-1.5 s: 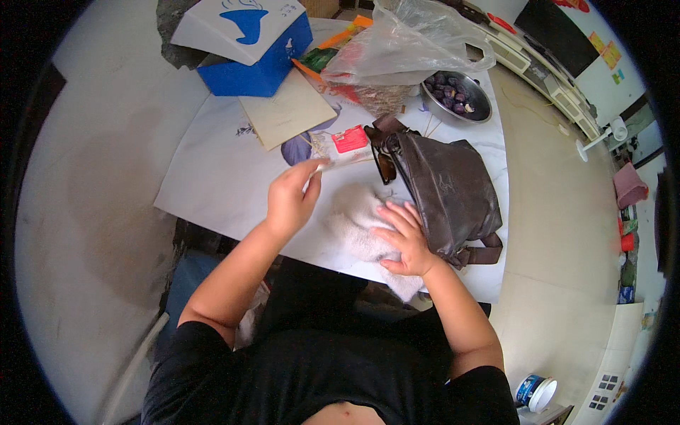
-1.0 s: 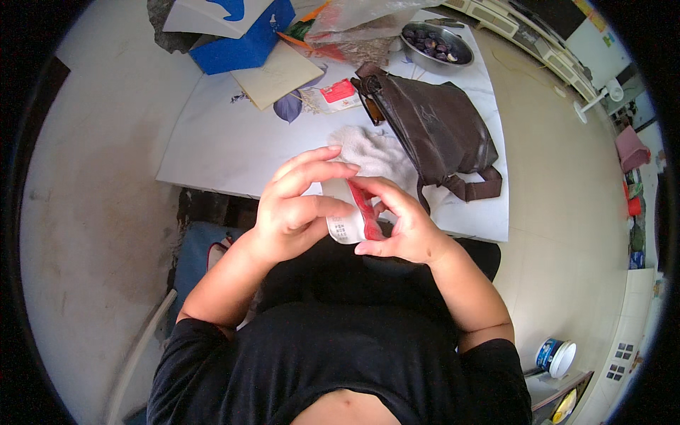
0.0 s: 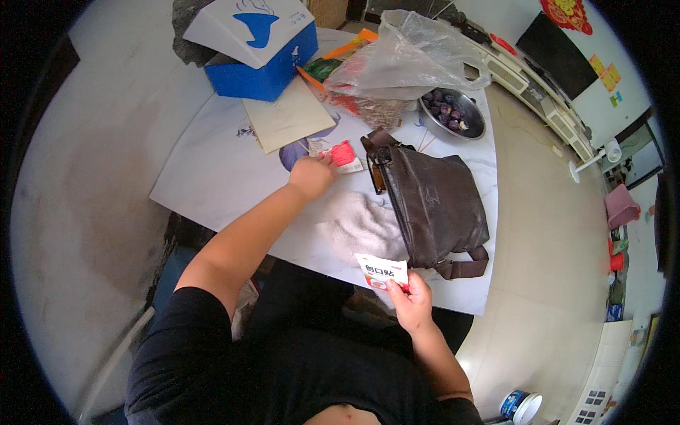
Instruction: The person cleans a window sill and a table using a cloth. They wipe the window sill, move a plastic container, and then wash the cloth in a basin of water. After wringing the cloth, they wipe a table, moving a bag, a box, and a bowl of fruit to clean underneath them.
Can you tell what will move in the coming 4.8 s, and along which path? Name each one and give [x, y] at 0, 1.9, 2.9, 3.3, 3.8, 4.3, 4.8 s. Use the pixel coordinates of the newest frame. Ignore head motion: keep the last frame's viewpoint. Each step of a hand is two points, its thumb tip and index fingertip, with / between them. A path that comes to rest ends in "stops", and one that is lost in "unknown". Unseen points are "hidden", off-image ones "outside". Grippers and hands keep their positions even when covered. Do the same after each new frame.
white and red bandage packet: [382, 273] [365, 218] hidden hidden hidden hidden hidden
small red-labelled packet: [340, 156] hidden [147, 189] hidden hidden hidden hidden
blue and white shoebox: [253, 45] [227, 69] [231, 179] [194, 147] [223, 155] [185, 173] [183, 173]
cream notebook: [287, 115] [287, 115] [287, 115] [287, 115] [287, 115] [287, 115] [260, 102]
left hand: [333, 175]/[329, 162] [215, 90]/[206, 83] [300, 255]/[294, 244] [147, 184]/[145, 173] [165, 176]/[167, 175] [133, 220]/[145, 214] [147, 220]/[159, 211]
right hand: [388, 282]/[389, 270] [373, 230]/[389, 209] [274, 188]/[236, 133] [466, 220]/[476, 179] [285, 210]/[296, 187] [295, 147]/[308, 143] [294, 124]/[294, 128]

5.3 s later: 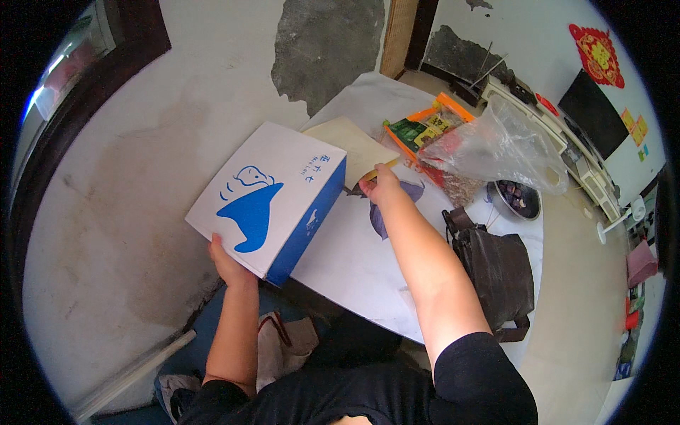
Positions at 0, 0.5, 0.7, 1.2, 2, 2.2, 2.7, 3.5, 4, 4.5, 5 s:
blue and white shoebox: [270, 202] [273, 200] [273, 199] [252, 179] [296, 218] stops
cream notebook: [356, 149] [354, 117] [347, 74] [274, 221] [262, 200] stops
clear plastic bag of dried food: [489, 154] [489, 154] [489, 154] [489, 154] [464, 150] [450, 140] [229, 157] [243, 154] stops
brown leather shoulder bag: [497, 274] [497, 274] [497, 274] [497, 274] [497, 274] [497, 274] [497, 274] [508, 270] [516, 280] [504, 286] [502, 289]
left hand: [216, 234]/[224, 224] [221, 230]/[225, 220] [221, 229]/[223, 225] [226, 230]/[200, 219] [225, 254]/[209, 240] [256, 280]/[234, 260] [251, 252]/[217, 231] [375, 335]/[378, 327] [473, 317]/[479, 307] [511, 338]/[519, 324] [475, 264]/[466, 258]
right hand: [376, 162]/[375, 168] [375, 128]/[377, 107] [378, 90]/[367, 66] [372, 132]/[376, 111] [503, 112]/[497, 108] [484, 49]/[479, 43] outside/[288, 14] [523, 268]/[522, 272] [558, 286]/[551, 287] [518, 288]/[523, 283] [505, 292]/[505, 298]

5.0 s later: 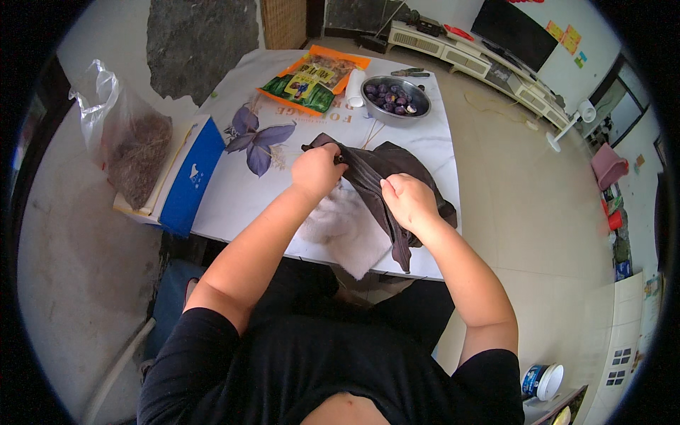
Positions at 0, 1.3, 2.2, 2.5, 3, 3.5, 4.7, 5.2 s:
brown leather shoulder bag: [393, 186] [390, 189] [392, 195] [391, 196] [381, 194] [378, 196] [399, 191] [382, 194]
left hand: [343, 166]/[332, 163] [337, 189]/[337, 183] [362, 195]/[348, 188] [358, 197]/[345, 190] [389, 254]/[381, 252] [353, 233]/[351, 226] [368, 195]/[371, 189] [391, 244]/[389, 232]
right hand: [384, 182]/[393, 191] [361, 185]/[369, 188] [370, 180]/[372, 178] [365, 185]/[367, 183] [365, 165]/[373, 170] [407, 175]/[411, 170] [419, 167]/[425, 163] [419, 209]/[424, 204]

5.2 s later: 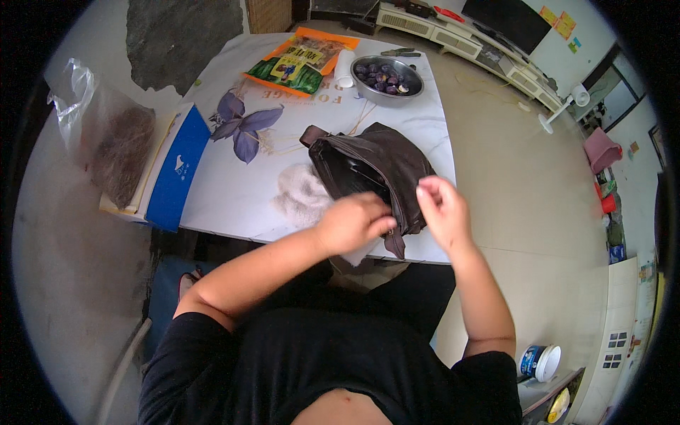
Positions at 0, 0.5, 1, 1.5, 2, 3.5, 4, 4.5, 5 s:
white cleaning cloth: [305, 194] [305, 194] [305, 194] [305, 194] [305, 194] [305, 194] [305, 194] [278, 159] [331, 128]
brown leather shoulder bag: [377, 175] [382, 171] [388, 169] [390, 174] [387, 181] [229, 26] [178, 92] stops
left hand: [389, 227]/[386, 215] [390, 235]/[390, 219] [377, 206]/[373, 200] [375, 224]/[369, 220] [367, 212]/[363, 206] [236, 208]/[231, 200] [238, 212]/[232, 200] [235, 216]/[231, 202] [228, 212]/[226, 200]
right hand: [416, 190]/[422, 184] [397, 239]/[407, 211] [400, 229]/[410, 209] [391, 236]/[416, 204] [408, 260]/[421, 265] outside [229, 104]/[229, 78] [274, 184]/[266, 163] [314, 133]/[316, 118]

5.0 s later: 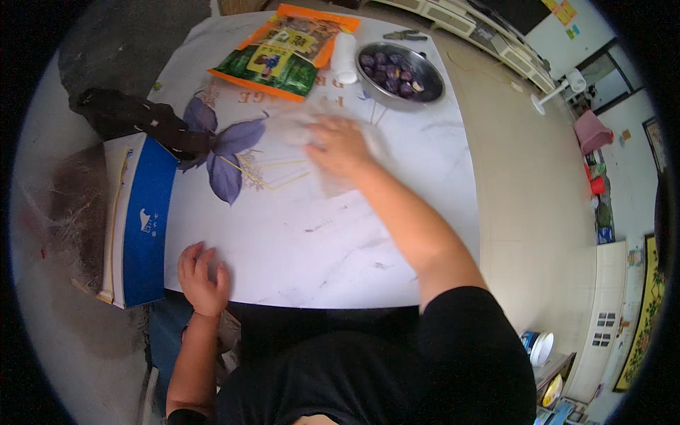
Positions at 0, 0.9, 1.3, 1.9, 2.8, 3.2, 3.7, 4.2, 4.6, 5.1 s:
white cleaning cloth: [335, 147] [267, 249] [464, 202] [312, 254] [415, 174] [423, 180] [425, 195] [403, 194] stops
orange and green mushroom packet: [285, 51] [285, 51] [285, 51] [285, 51] [288, 46] [243, 7] [233, 228] [239, 232] [239, 239] [239, 239]
white paper roll: [344, 57] [344, 57] [344, 57] [344, 57] [344, 57] [344, 57] [344, 57] [335, 84] [120, 92] [112, 146]
left hand: [218, 267]/[213, 254] [211, 260]/[186, 236] [213, 256]/[196, 238] [221, 260]/[207, 242] [284, 73]/[285, 79] [208, 7]/[218, 3] [212, 305]/[208, 291] [258, 326]/[259, 317] [100, 271]/[75, 259] [130, 303]/[107, 297]
right hand: [310, 148]/[312, 127] [239, 260]/[229, 236] [456, 208]/[464, 191] [279, 279]/[265, 252] [397, 193]/[399, 172] [393, 190]/[395, 170] [397, 182]/[401, 160] [348, 107]/[352, 83] [136, 124]/[138, 85] [200, 164]/[189, 144]

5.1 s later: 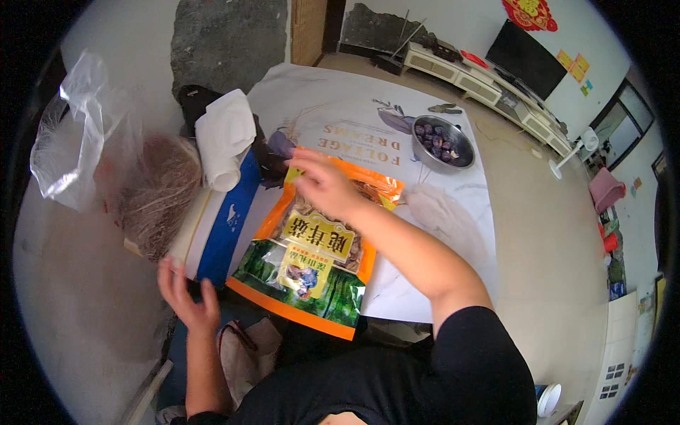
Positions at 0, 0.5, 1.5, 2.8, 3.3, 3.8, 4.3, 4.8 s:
white cleaning cloth: [446, 223] [446, 223] [446, 223] [469, 172] [464, 180] stops
orange and green mushroom packet: [313, 246] [319, 237] [298, 254] [377, 187] [377, 187] [377, 187] [377, 187] hidden
steel bowl of plums: [443, 145] [443, 146] [398, 255] [415, 228] [415, 228] [415, 228] [415, 228] hidden
single dark plum: [460, 130] [460, 130] [460, 130] [460, 130] [454, 134] [534, 169] [561, 333] hidden
left hand: [199, 277]/[180, 262] [309, 301]/[294, 267] [232, 295]/[224, 286] [439, 186]/[424, 175] [448, 192]/[427, 182] [433, 197]/[416, 181] [426, 233]/[422, 214] [550, 295]/[547, 289]
right hand: [302, 181]/[296, 164] [447, 159]/[441, 169] [439, 273]/[429, 278] [454, 184]/[454, 169] [452, 138]/[455, 131] [525, 178]/[530, 168] [559, 331]/[553, 335] [570, 392]/[565, 396]

